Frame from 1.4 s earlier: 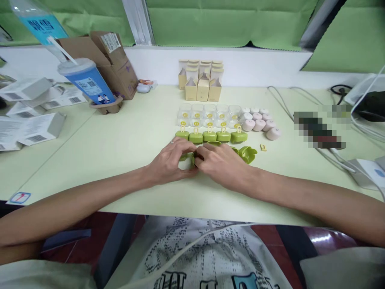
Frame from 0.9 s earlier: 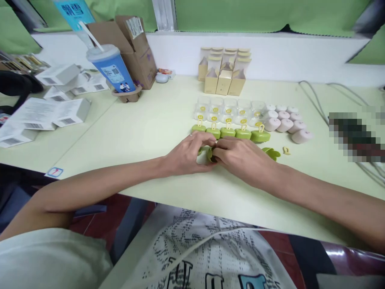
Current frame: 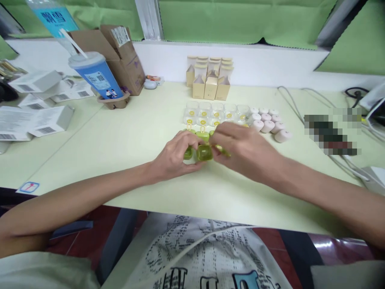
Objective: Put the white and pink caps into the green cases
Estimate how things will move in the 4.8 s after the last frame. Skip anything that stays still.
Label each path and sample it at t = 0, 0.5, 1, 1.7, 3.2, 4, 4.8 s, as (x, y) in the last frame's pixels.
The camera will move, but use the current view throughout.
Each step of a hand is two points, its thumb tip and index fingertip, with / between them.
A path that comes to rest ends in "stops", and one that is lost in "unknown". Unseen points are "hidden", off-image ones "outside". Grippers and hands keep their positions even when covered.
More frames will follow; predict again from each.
green case shell: (204, 152) (200, 151) (199, 151) (196, 149) stops
green case shell: (222, 145) (222, 145) (219, 147) (207, 157) (215, 151) hidden hidden
green case shell: hidden (237, 154) hidden hidden hidden (227, 166) (232, 159)
left hand: (205, 159)/(199, 151) (199, 157)/(199, 150) (200, 158)/(201, 147) (208, 162)/(217, 146) (216, 158)/(215, 143) (234, 174)/(242, 152) (231, 165)/(231, 157)
right hand: (220, 141)/(216, 148) (281, 139)/(274, 145) (227, 145)/(226, 151) (213, 153)/(210, 154) unknown

